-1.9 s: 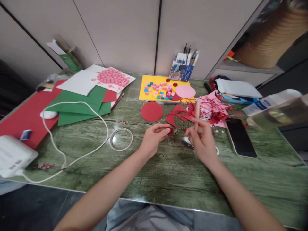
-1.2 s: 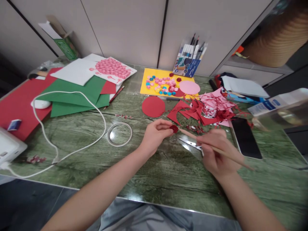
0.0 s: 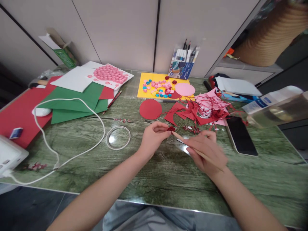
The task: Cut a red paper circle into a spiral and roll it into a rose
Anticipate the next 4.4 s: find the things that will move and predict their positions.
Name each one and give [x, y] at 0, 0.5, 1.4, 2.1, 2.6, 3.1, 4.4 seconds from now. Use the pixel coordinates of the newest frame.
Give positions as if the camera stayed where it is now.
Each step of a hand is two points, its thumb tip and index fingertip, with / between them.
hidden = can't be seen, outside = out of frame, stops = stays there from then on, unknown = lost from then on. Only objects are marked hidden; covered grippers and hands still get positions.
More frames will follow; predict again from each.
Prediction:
wooden stick tool: [198, 151] [195, 152] [194, 150] [192, 155] [189, 153] [190, 157] [185, 162]
right hand: [187, 146]/[183, 145] [181, 146]/[182, 145] [182, 141]/[181, 140] [177, 143]/[182, 142] [180, 142]/[179, 141] [180, 142]/[180, 142] [178, 143]/[178, 144]

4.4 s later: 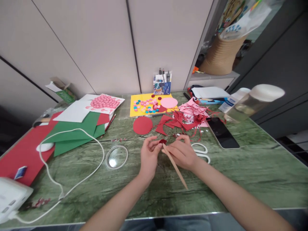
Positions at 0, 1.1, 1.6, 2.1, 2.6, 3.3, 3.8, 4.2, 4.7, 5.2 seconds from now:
wooden stick tool: [175, 166] [183, 167] [182, 143] [182, 148] [182, 146] [184, 151] [180, 144] [183, 140] [185, 153] [185, 161]
left hand: [162, 144]/[157, 138] [168, 147]/[161, 139] [167, 146]/[165, 142] [163, 145]/[159, 139] [165, 143]/[163, 140] [164, 144]/[162, 138] [163, 144]/[160, 138] [166, 142]/[164, 139] [164, 143]/[163, 137] [162, 146]/[161, 140]
right hand: [167, 150]/[166, 151] [168, 149]/[176, 154] [168, 142]/[167, 140] [165, 144]/[167, 141] [166, 141]/[167, 137] [165, 144]/[167, 139] [165, 143]/[169, 138] [170, 136]/[170, 136] [166, 144]/[170, 139] [166, 147]/[171, 143]

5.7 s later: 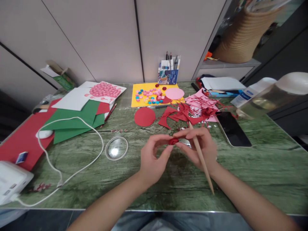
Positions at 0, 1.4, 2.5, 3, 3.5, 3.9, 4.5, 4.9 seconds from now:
small rolled red paper rose: [173, 141] [167, 134] [168, 135] stops
wooden stick tool: [201, 158] [187, 149] [185, 151] [182, 149] [184, 153] [182, 150] [184, 150] [188, 145]
left hand: [172, 148]/[169, 137] [167, 136]/[165, 132] [169, 138]/[167, 133] [168, 137]/[166, 133] [168, 137]/[167, 133] [169, 138]/[169, 134] [169, 138]/[166, 131] [169, 138]/[168, 134]
right hand: [177, 146]/[188, 139] [170, 135]/[175, 131] [169, 138]/[175, 132] [170, 135]/[175, 132] [171, 136]/[175, 134] [170, 138]/[175, 132] [170, 136]/[175, 132] [171, 134]/[176, 132]

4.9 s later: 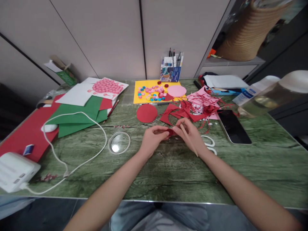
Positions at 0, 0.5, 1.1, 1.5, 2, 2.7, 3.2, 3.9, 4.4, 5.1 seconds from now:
wooden stick tool: [189, 141] [184, 145] [182, 142] [178, 141] [178, 145] [179, 139] [177, 144] [175, 140] [176, 142] [175, 145]

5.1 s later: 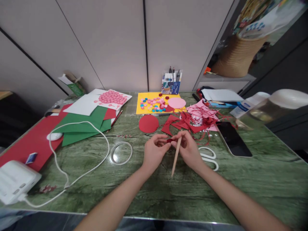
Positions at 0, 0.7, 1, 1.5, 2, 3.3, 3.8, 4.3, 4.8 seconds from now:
wooden stick tool: [176, 156] [180, 155] [181, 157] [184, 155] [184, 156] [182, 161] [178, 161] [184, 161] [185, 158]
right hand: [172, 143]/[177, 138] [174, 142]/[180, 140] [174, 143]/[180, 140] [174, 143]/[180, 138] [176, 141]/[181, 138] [174, 142]/[180, 140] [172, 148]/[174, 145] [174, 143]/[180, 142] [173, 143]/[179, 140]

